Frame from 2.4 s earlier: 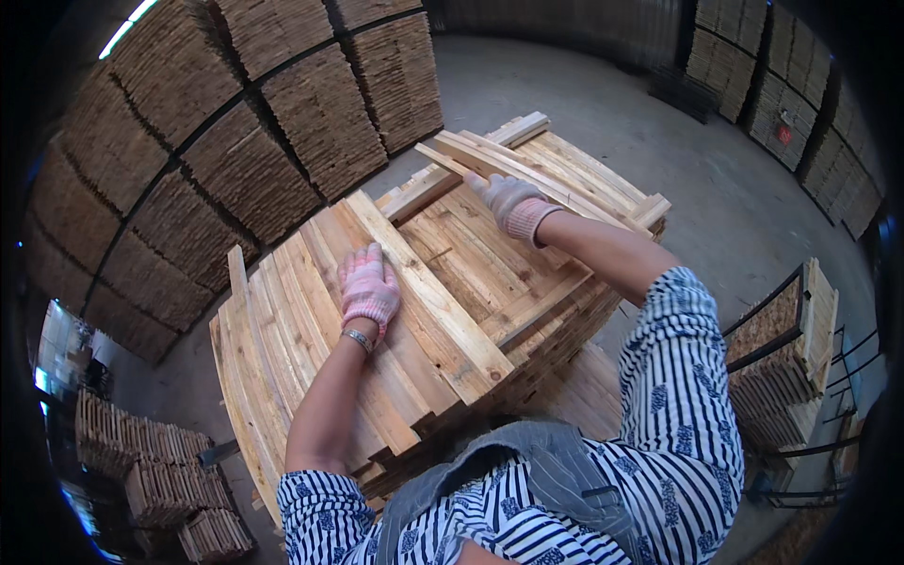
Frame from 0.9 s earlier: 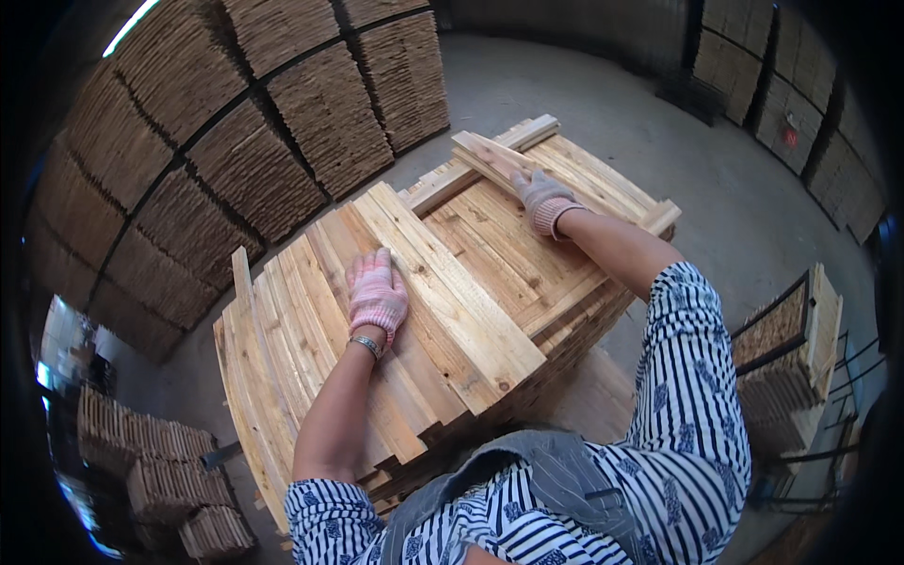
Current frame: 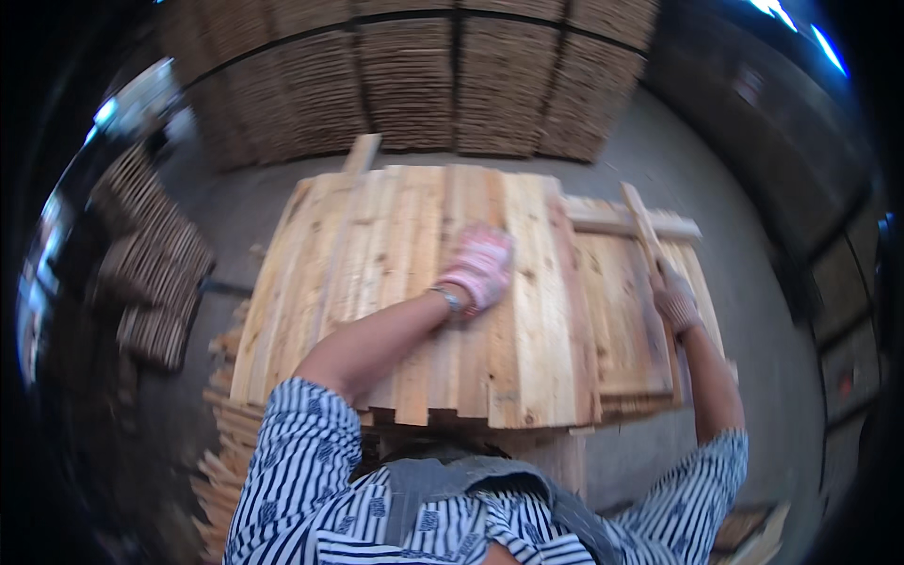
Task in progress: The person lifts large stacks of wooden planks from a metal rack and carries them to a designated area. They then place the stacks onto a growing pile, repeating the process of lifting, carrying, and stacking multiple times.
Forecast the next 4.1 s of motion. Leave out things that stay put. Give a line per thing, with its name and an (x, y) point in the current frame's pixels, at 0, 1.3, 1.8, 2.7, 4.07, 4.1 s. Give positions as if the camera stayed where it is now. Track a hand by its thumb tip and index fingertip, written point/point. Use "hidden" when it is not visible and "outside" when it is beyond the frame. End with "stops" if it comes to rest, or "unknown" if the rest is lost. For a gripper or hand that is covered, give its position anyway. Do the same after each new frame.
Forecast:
bundle of wooden planks: hidden (251, 549) (251, 549) (248, 542) (284, 527) (283, 527)
left hand: (505, 262)/(505, 245) (331, 544)/(333, 535) (316, 561)/outside (293, 550)/(305, 561) (343, 549)/(353, 533) (342, 549)/(352, 532)
right hand: (652, 272)/(656, 259) (295, 486)/(308, 491) (335, 506)/(348, 510) (275, 530)/(290, 526) (320, 505)/(329, 496) (310, 504)/(319, 492)

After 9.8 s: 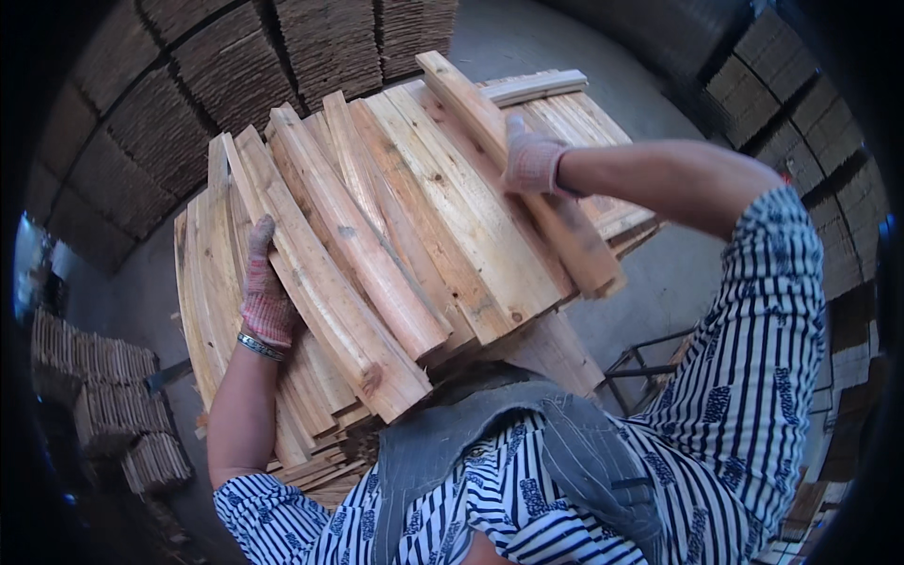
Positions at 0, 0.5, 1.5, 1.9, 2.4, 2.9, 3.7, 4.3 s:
bundle of wooden planks: (339, 261) (342, 243) (331, 250) (313, 236) (277, 16) (328, 16) (361, 229) (361, 226)
small bunch of wooden planks: (523, 169) (568, 156) (543, 154) (543, 154) (543, 154) (543, 154) hidden hidden
small bunch of wooden planks: hidden hidden hidden hidden hidden hidden (517, 168) (559, 169)
left hand: (267, 218)/(300, 213) (266, 219)/(300, 214) (277, 212)/(309, 205) (267, 212)/(297, 198) (288, 190)/(261, 111) (315, 80)/(317, 61) (329, 179)/(374, 199) (325, 180)/(372, 201)
right hand: (498, 173)/(519, 130) (547, 161)/(558, 117) (367, 193)/(379, 154) (295, 203)/(332, 131) (349, 186)/(404, 41) (396, 89)/(398, 25) (509, 164)/(518, 130) (547, 153)/(555, 128)

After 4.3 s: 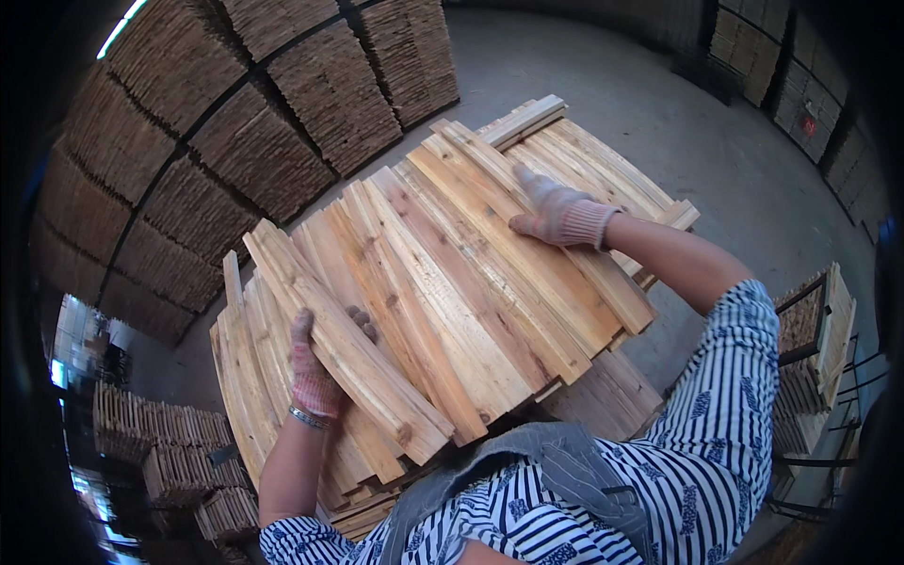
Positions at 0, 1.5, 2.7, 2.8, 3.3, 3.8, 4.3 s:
bundle of wooden planks: (346, 339) (343, 342) (376, 314) (373, 308) (365, 320) (358, 325) (402, 270)
small bunch of wooden planks: (544, 226) (540, 217) (532, 249) (536, 252) (600, 190) (602, 157) (608, 192)
left hand: (302, 309)/(355, 310) (304, 310)/(349, 310) (356, 273)/(371, 279) (353, 274)/(375, 282) (352, 280)/(370, 289) (349, 281)/(358, 290) (375, 215)/(392, 227)
right hand: (523, 215)/(533, 178) (539, 202)/(539, 188) (536, 271)/(539, 207) (523, 264)/(527, 204) (582, 168)/(575, 170) (590, 157)/(571, 127) (531, 179)/(537, 150)

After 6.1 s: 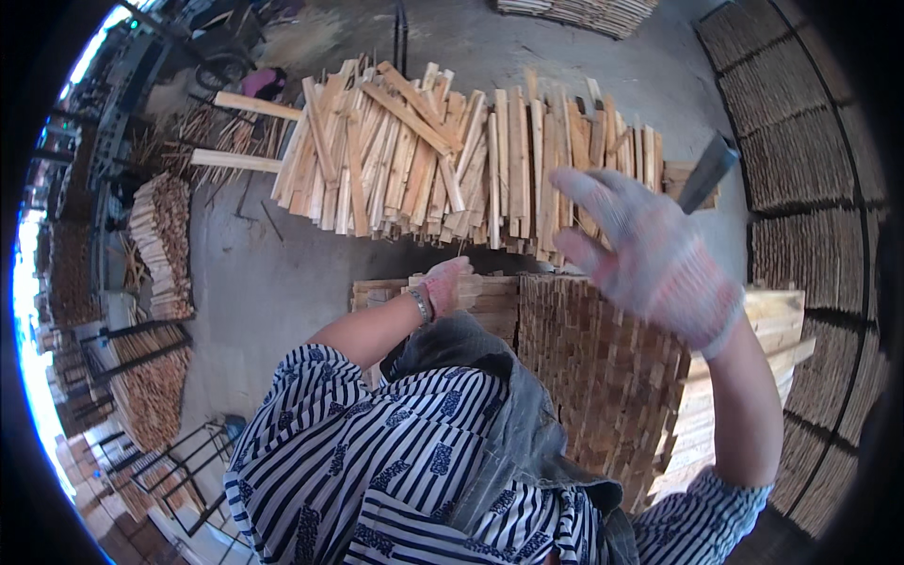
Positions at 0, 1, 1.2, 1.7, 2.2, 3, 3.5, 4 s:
bundle of wooden planks: (417, 155) (417, 155) (397, 162) (407, 153) (417, 146) (431, 208) (460, 227) (480, 163)
left hand: (465, 262)/(476, 273) (370, 234)/(385, 238) (375, 215)/(379, 224) (375, 224)/(388, 223) (430, 179)/(405, 177) (436, 258)/(441, 262) (446, 255)/(455, 259) (456, 223)/(443, 205)
right hand: (571, 235)/(572, 171) (440, 138)/(460, 116) (430, 138)/(457, 122) (420, 166)/(449, 166) (428, 162)/(454, 168) (441, 244)/(460, 242) (470, 250)/(475, 250) (462, 216)/(498, 193)

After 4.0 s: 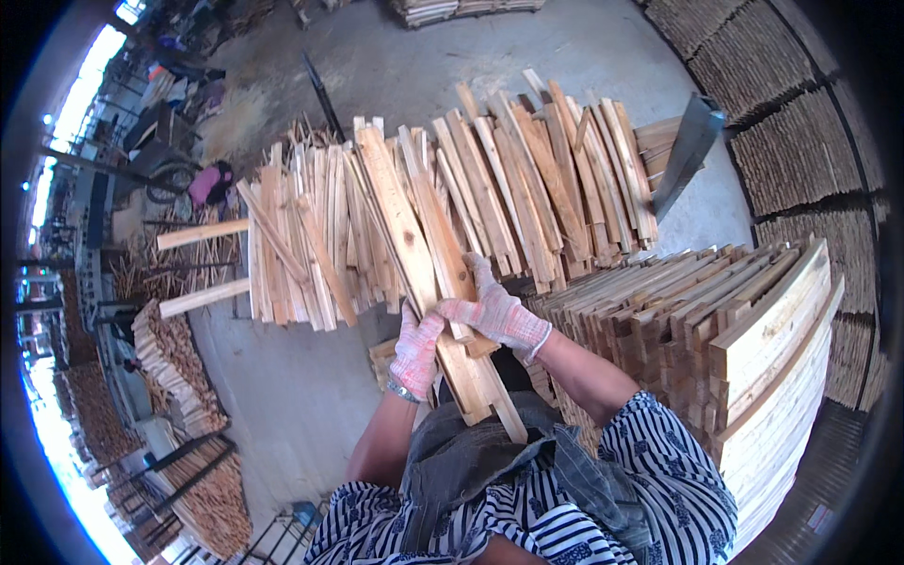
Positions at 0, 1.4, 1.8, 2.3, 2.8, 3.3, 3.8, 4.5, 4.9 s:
bundle of wooden planks: (431, 275) hidden hidden (785, 499) (774, 470) (777, 482) (777, 484) (767, 507) (745, 562)
pair of wooden planks: hidden hidden hidden hidden (728, 525) (721, 564) (712, 554) outside outside
left hand: (436, 313)/(419, 289) (818, 446)/(843, 388) (841, 453)/(847, 432) (806, 478)/(805, 461) (795, 443)/(785, 436) (797, 439)/(783, 434) (803, 442)/(786, 439) (804, 472)/(787, 473) (777, 536)/(788, 518)
right hand: (440, 308)/(471, 256) (804, 507)/(829, 483) unknown

